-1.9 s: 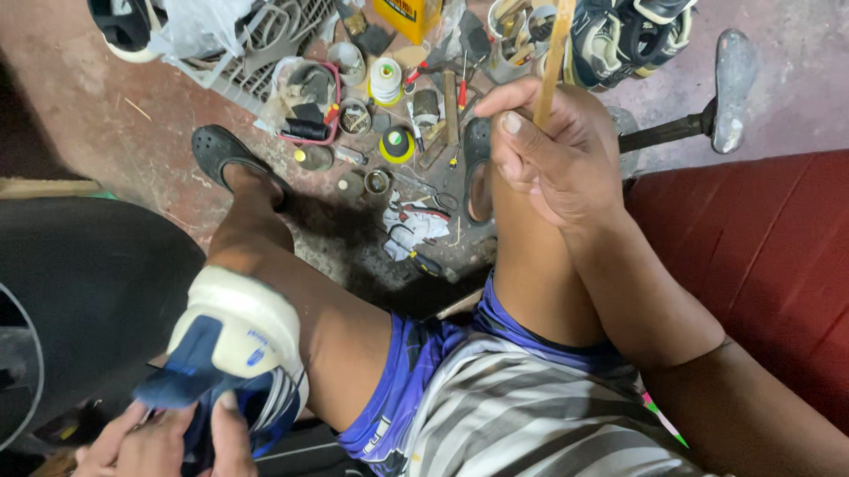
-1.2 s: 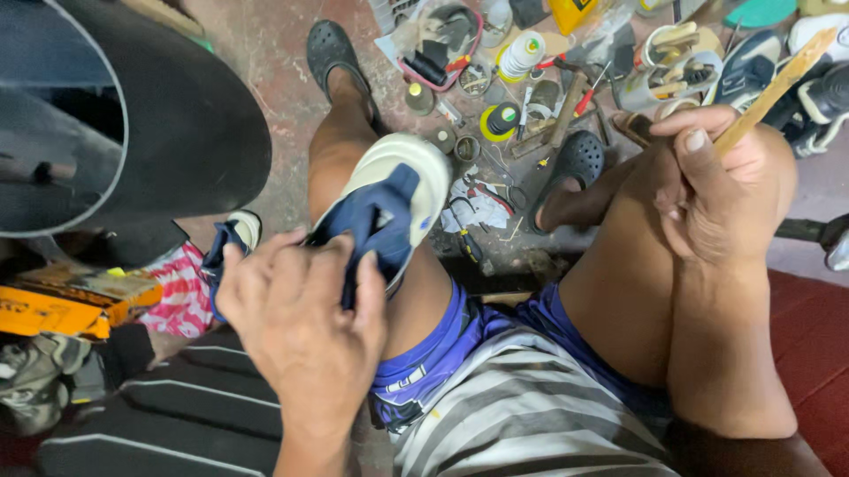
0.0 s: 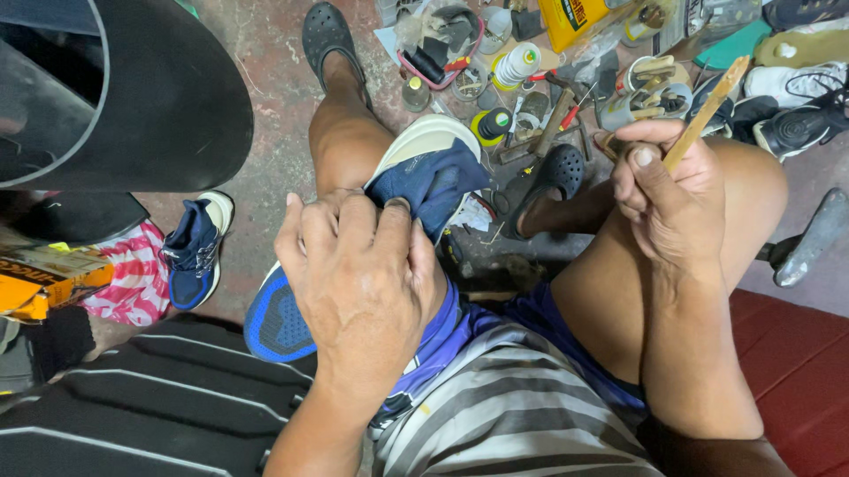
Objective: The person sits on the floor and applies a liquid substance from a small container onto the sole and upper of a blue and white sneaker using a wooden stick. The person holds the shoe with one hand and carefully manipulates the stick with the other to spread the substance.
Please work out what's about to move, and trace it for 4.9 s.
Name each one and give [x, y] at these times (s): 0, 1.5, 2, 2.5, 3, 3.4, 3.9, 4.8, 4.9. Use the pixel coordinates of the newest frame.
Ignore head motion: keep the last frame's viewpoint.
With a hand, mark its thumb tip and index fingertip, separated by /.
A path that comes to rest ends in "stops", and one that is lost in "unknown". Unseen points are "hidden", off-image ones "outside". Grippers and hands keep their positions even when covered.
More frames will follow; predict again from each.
blue and white sneaker: [378, 225] [366, 217] [366, 225] [360, 232] [365, 226] [359, 229] [380, 214] [327, 244] [323, 240]
wooden stick: [699, 119] [837, 144] outside outside outside outside [827, 125] [717, 92] [704, 90]
left hand: [419, 231]/[404, 205] [352, 243]/[330, 219] [351, 248]/[329, 221] [347, 255]/[326, 230] [352, 238]/[327, 214] [344, 247]/[328, 222] [373, 245]/[345, 217] [410, 245]/[338, 181] [410, 247]/[338, 187]
right hand: [639, 154]/[630, 135] [749, 176]/[744, 148] [758, 175]/[755, 160] [772, 161]/[771, 142] [787, 158]/[766, 141] [787, 165]/[770, 148] [768, 150]/[743, 142] [663, 130]/[653, 123] [654, 128]/[644, 117]

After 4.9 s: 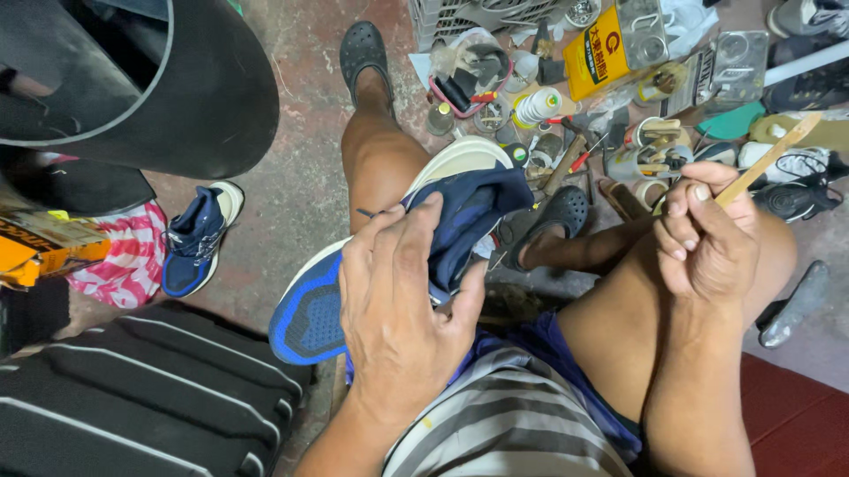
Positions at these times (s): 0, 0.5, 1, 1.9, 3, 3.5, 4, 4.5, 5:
blue and white sneaker: [398, 245] [404, 244] [429, 244] [454, 256] [488, 280] [479, 282] [483, 295] [486, 287] [499, 355]
wooden stick: [759, 166] [749, 165] [638, 252] [511, 262] [690, 215] [585, 180] [535, 164] [506, 154] [553, 145]
small glue jar: [498, 177] [498, 177] [498, 177] [498, 177] [498, 177] [498, 177] [498, 177] [502, 165] [530, 158]
left hand: [475, 266]/[432, 197] [459, 259]/[424, 189] [453, 240]/[440, 213] [450, 288]/[443, 213] [455, 308]/[489, 264] [462, 332]/[486, 290] [424, 314]/[462, 276] [412, 289]/[436, 254] [415, 326]/[444, 298]
right hand: [704, 192]/[696, 181] [693, 194]/[678, 182] [593, 277]/[561, 269] [502, 281]/[468, 233] [647, 239]/[629, 227] [567, 119]/[561, 112] [501, 183]/[518, 146] [493, 174]/[519, 150] [510, 164]/[544, 152]

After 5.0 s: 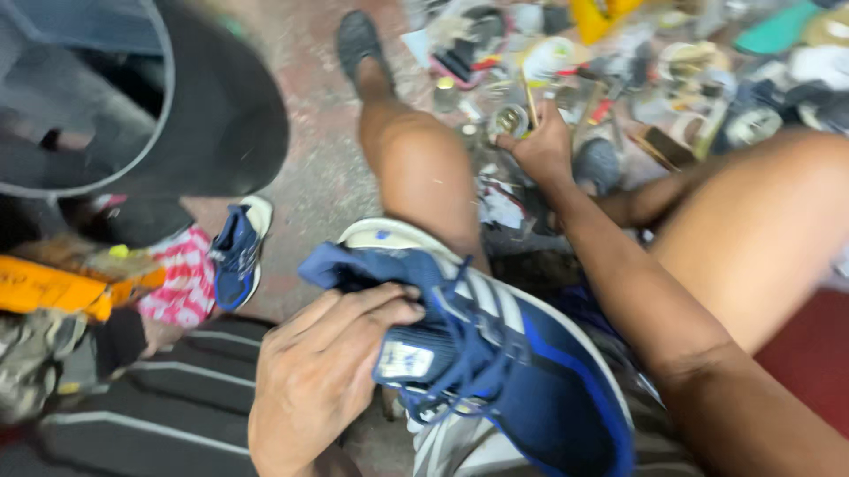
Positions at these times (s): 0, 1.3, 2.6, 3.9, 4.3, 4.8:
blue and white sneaker: [471, 351] [478, 337] [459, 335] [499, 342] [506, 339] [493, 339]
wooden stick: [531, 103] [614, 161] [579, 196] [691, 247] [549, 278] [521, 295]
small glue jar: [508, 125] [532, 176] stops
left hand: [384, 338]/[404, 307] [414, 327]/[433, 301] [396, 335]/[419, 311] [434, 332]/[447, 304] [448, 326]/[460, 300] [453, 320]/[461, 293]
right hand: [490, 135]/[523, 113] [618, 181]/[619, 160] [568, 199]/[570, 183] [756, 253]/[701, 239] [576, 307]/[569, 270] [512, 305]/[501, 277]

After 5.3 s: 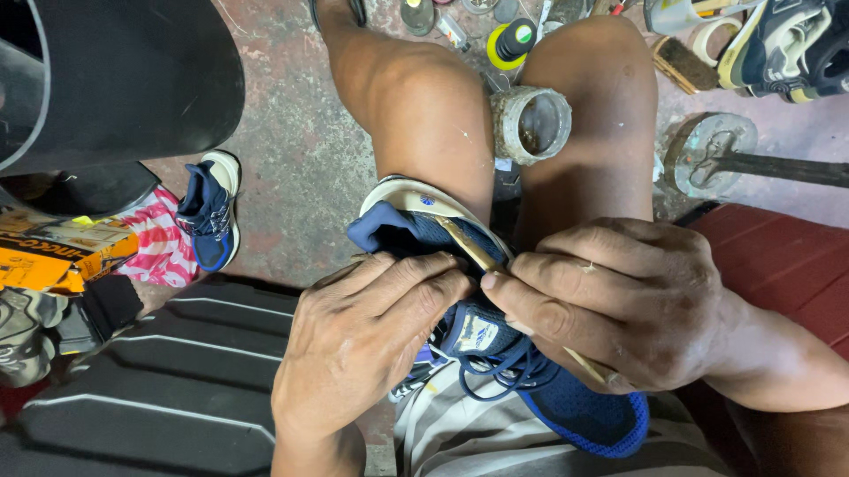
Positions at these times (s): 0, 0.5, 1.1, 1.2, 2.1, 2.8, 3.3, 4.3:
blue and white sneaker: [491, 321] [487, 315] [486, 314] [486, 315] [495, 334] [487, 339] [504, 340] [499, 336]
wooden stick: [517, 294] [523, 296] [537, 287] [537, 288] [729, 148] [579, 123] [637, 174] [500, 269]
left hand: [445, 314]/[461, 276] [445, 312]/[459, 281] [442, 312]/[458, 283] [444, 311]/[457, 283] [414, 316]/[436, 295] [410, 317]/[434, 299] [416, 313]/[437, 291] [431, 302]/[443, 277]
right hand: [514, 304]/[496, 279] [521, 316]/[502, 283] [534, 306]/[505, 267] [533, 311]/[505, 272] [689, 182]/[699, 161] [580, 127]/[571, 121] [740, 152]/[693, 150] [514, 296]/[502, 274]

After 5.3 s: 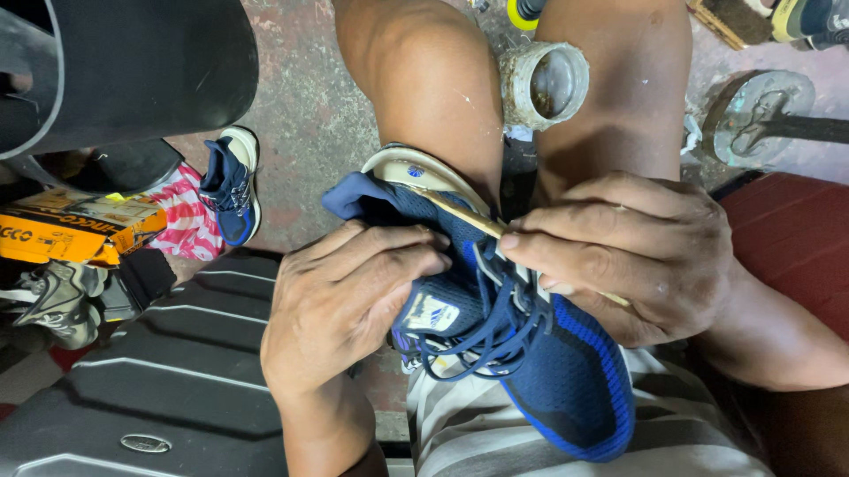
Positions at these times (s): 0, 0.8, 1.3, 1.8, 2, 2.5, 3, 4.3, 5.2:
wooden stick: [511, 241] [510, 242] [521, 245] [529, 250] [526, 244] [644, 161] hidden [541, 241] [484, 241]
left hand: [417, 278]/[430, 256] [412, 277]/[427, 256] [414, 273]/[428, 253] [414, 273]/[425, 253] [414, 273]/[427, 252] [410, 275]/[419, 252] [386, 296]/[414, 256] [411, 277]/[423, 252] [417, 276]/[425, 249]
right hand: [532, 283]/[513, 241] [528, 287]/[511, 247] [543, 283]/[522, 248] [543, 288]/[525, 251] [541, 291]/[521, 248] [754, 223]/[689, 197] [577, 107]/[567, 86] [571, 259]/[559, 234] [500, 272]/[491, 250]

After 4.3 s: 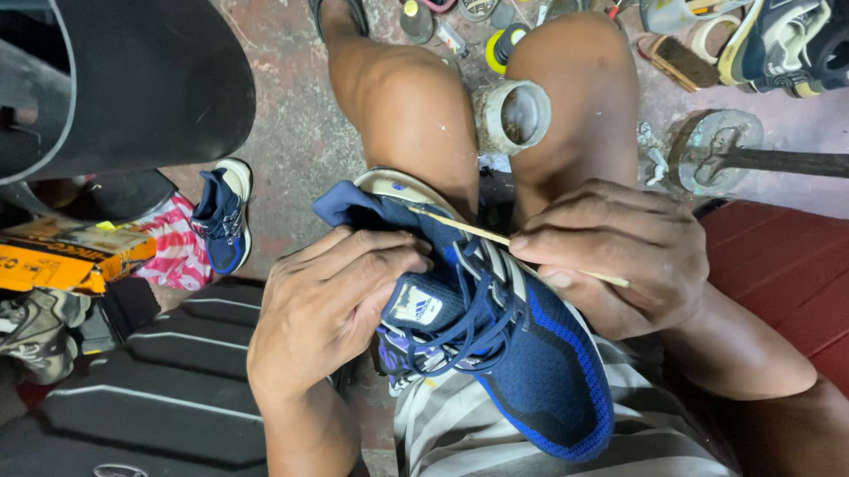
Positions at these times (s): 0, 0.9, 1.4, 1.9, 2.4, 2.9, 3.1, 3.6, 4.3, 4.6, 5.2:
blue and white sneaker: [471, 315] [465, 305] [459, 304] [459, 302] [459, 303] [457, 303] [458, 302] [464, 302] [461, 291] [460, 291] [451, 289]
wooden stick: [515, 244] [466, 245] [492, 259] [490, 256] [644, 173] [530, 110] [555, 95] [648, 173] [475, 259] [465, 259] [458, 260]
right hand: [541, 259]/[529, 237] [480, 273]/[471, 253] [514, 292]/[496, 266] [513, 291]/[499, 265] [694, 214]/[660, 188] [543, 111]/[548, 104] [558, 82]/[554, 84] [700, 195]/[698, 176] [488, 281]/[495, 269] [474, 277]/[480, 267] [477, 282]/[477, 284]

